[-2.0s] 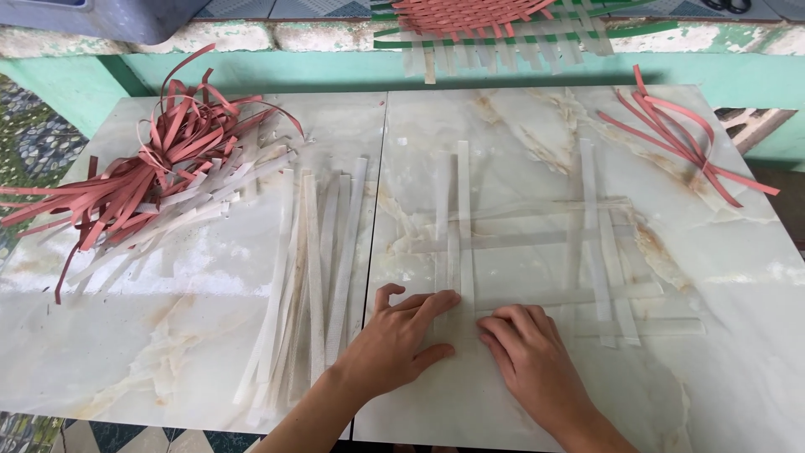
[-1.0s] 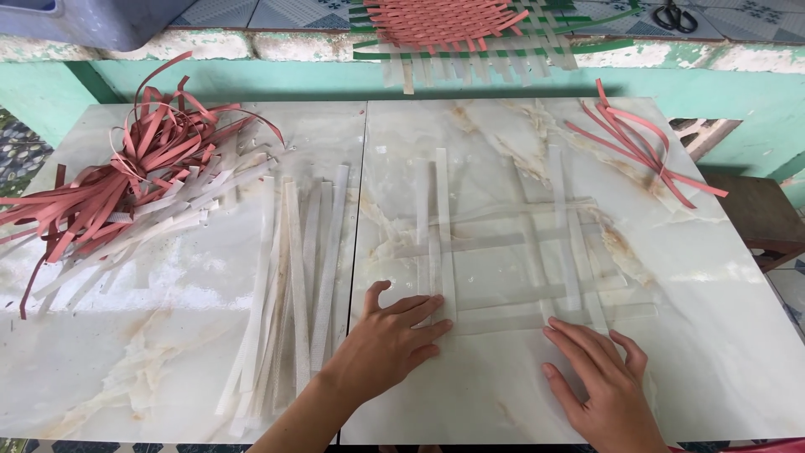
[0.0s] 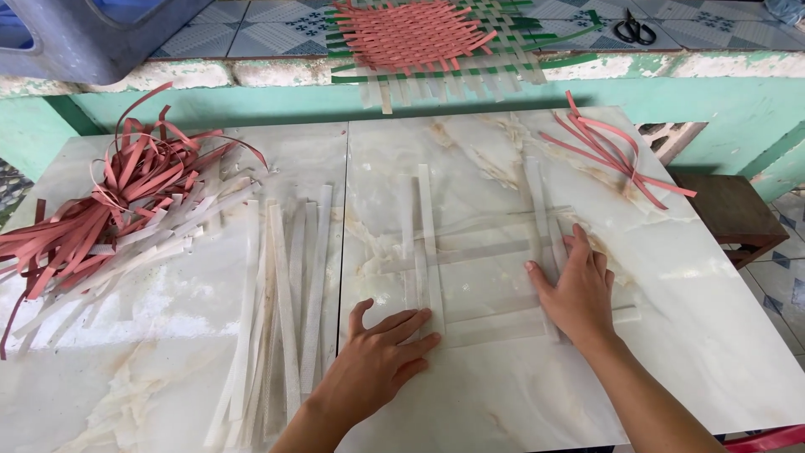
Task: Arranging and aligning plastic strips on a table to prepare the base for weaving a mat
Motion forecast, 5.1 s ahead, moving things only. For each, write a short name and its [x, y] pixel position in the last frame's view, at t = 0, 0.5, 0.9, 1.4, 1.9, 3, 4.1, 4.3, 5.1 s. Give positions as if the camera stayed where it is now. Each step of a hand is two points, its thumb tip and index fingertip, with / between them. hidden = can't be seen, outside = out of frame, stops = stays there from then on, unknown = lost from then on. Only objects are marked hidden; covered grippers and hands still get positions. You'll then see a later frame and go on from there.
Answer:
left hand: [425, 361]/[437, 342] [425, 360]/[437, 341] [425, 359]/[435, 341] [471, 350]/[468, 303] [471, 327]/[480, 304] [432, 348]/[400, 270] [490, 350]/[479, 288] [544, 352]/[561, 301] [536, 347]/[565, 302]
right hand: [529, 266]/[578, 229] [540, 278]/[580, 231] [537, 293]/[569, 236] [524, 357]/[511, 293] [517, 342]/[508, 285] [461, 379]/[461, 332] [607, 332]/[607, 277] [605, 343]/[601, 278] [589, 352]/[579, 284]

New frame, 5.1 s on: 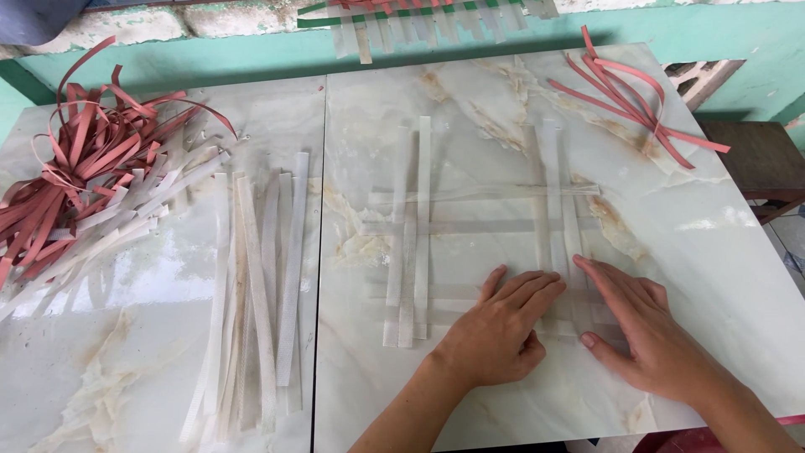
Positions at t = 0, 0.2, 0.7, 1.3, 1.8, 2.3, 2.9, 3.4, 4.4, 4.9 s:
woven lattice of translucent white plastic strips: [485, 258] [485, 257] [485, 257] [483, 259] [484, 260] [484, 261] [484, 262] [483, 263] [472, 274] [469, 270]
left hand: [527, 335]/[562, 287] [530, 332]/[562, 287] [526, 326]/[564, 294] [543, 330]/[562, 289] [562, 344]/[560, 303] [563, 349]/[567, 313] [571, 354]/[570, 302] [563, 344]/[571, 306] [408, 314]/[416, 287] [406, 309]/[419, 285]
right hand: [588, 338]/[580, 263] [593, 344]/[582, 270] [593, 345]/[584, 273] [594, 341]/[585, 268] [595, 338]/[577, 269] [586, 334]/[573, 270] [585, 333]/[569, 270] [609, 340]/[616, 276] [421, 389]/[417, 349] [376, 423]/[396, 354]

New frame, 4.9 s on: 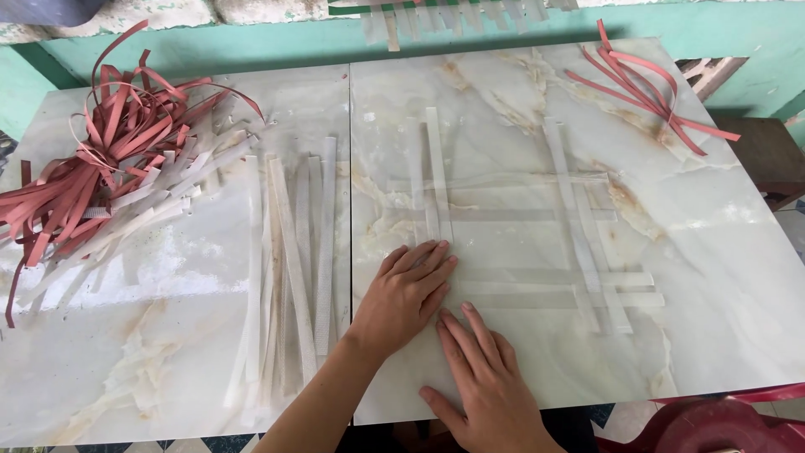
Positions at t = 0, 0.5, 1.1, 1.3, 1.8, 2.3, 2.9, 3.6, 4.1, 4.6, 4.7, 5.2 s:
woven lattice of translucent white plastic strips: [508, 244] [508, 243] [507, 246] [507, 247] [509, 252] [514, 260] [511, 250] stops
left hand: [444, 283]/[455, 261] [444, 283]/[456, 260] [444, 285]/[456, 262] [444, 284]/[456, 262] [446, 285]/[454, 264] [421, 290]/[416, 246] [441, 326]/[430, 262] [450, 325]/[453, 288] [453, 329]/[454, 294] [442, 314]/[454, 294] stops
right hand: [420, 388]/[437, 324] [426, 390]/[439, 325] [428, 392]/[439, 327] [429, 392]/[438, 327] [428, 394]/[441, 329] [455, 369]/[467, 308] [445, 326]/[449, 264] [466, 315]/[446, 273] [465, 320]/[446, 277] [476, 312]/[456, 263] stops

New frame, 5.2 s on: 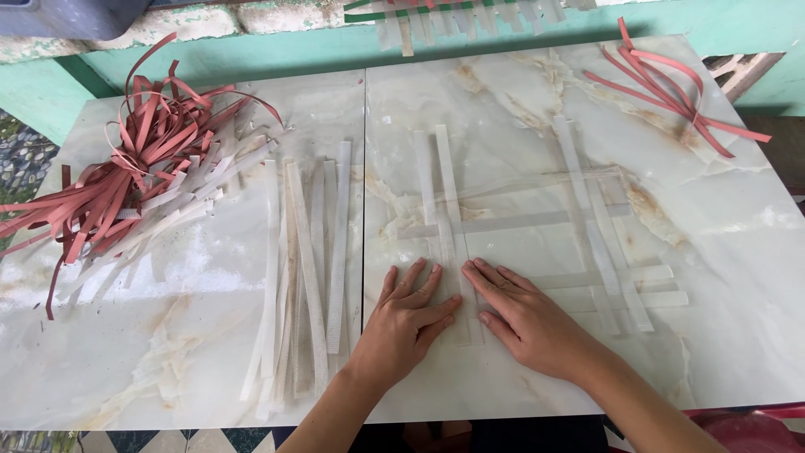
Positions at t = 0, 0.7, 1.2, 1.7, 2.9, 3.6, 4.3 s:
woven lattice of translucent white plastic strips: [523, 253] [525, 251] [526, 252] [544, 267] [548, 276] [537, 279] [541, 287]
left hand: [450, 317]/[464, 299] [448, 318]/[462, 301] [443, 313]/[461, 296] [458, 330]/[453, 274] [474, 353]/[464, 303] [480, 361]/[487, 312] [484, 368]/[476, 303]
right hand: [482, 315]/[463, 269] [624, 311]/[611, 247] [625, 309]/[614, 241] [657, 313]/[662, 251] [640, 315]/[656, 252] [616, 329]/[589, 292] [650, 315]/[638, 271]

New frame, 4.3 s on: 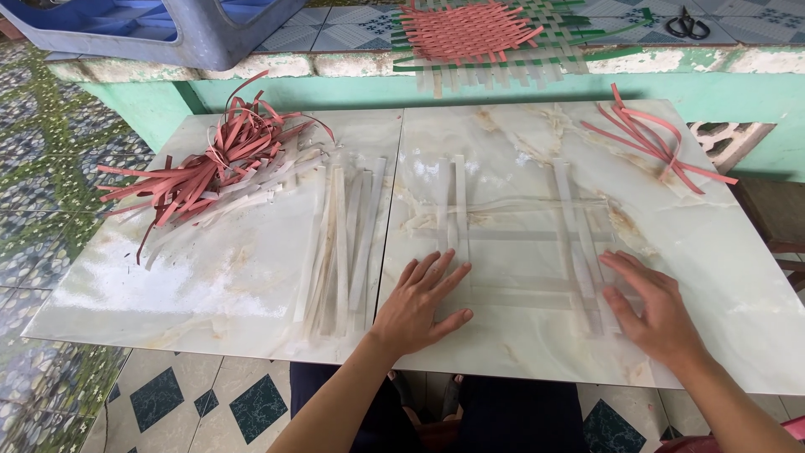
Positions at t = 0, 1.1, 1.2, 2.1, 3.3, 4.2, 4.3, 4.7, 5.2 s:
woven lattice of translucent white plastic strips: [518, 254] [509, 245] [508, 240] [509, 244] [514, 258] stops
left hand: [470, 314]/[469, 266] [489, 221]/[461, 186] [486, 220]/[454, 184] [480, 217]/[435, 183] [473, 209]/[431, 187] unknown
right hand: [608, 291]/[602, 260] [536, 226]/[571, 189] [535, 225]/[572, 188] [575, 202]/[595, 184] [594, 197]/[596, 199] [765, 282]/[725, 277] [769, 280]/[722, 277] [765, 274]/[717, 277] [740, 274]/[704, 277]

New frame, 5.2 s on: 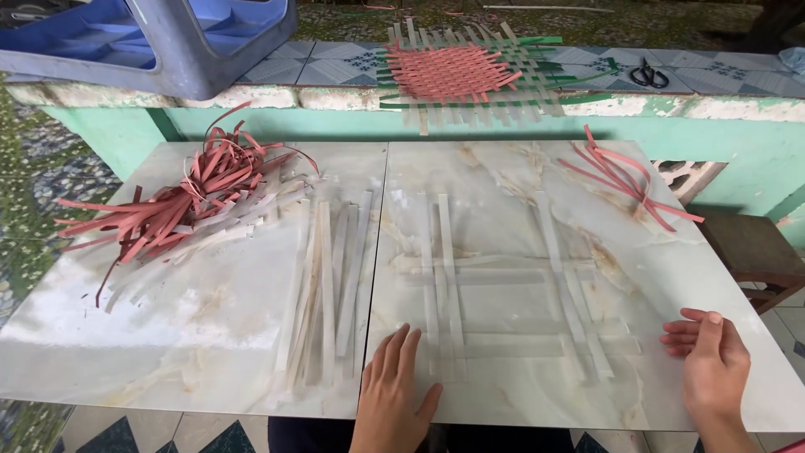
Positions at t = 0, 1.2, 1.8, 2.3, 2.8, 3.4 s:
woven lattice of translucent white plastic strips: [503, 306] [504, 307] [505, 305] [509, 307] [518, 288] [544, 289]
left hand: [437, 381]/[417, 330] [429, 369]/[431, 355] [438, 383]/[443, 328] [453, 388]/[426, 318] [436, 390]/[401, 318] [432, 379]/[400, 308]
right hand: [718, 315]/[683, 316] [457, 370]/[451, 328] [456, 371]/[452, 329] [467, 355]/[478, 321] [490, 371]/[491, 328] [593, 275]/[637, 308]

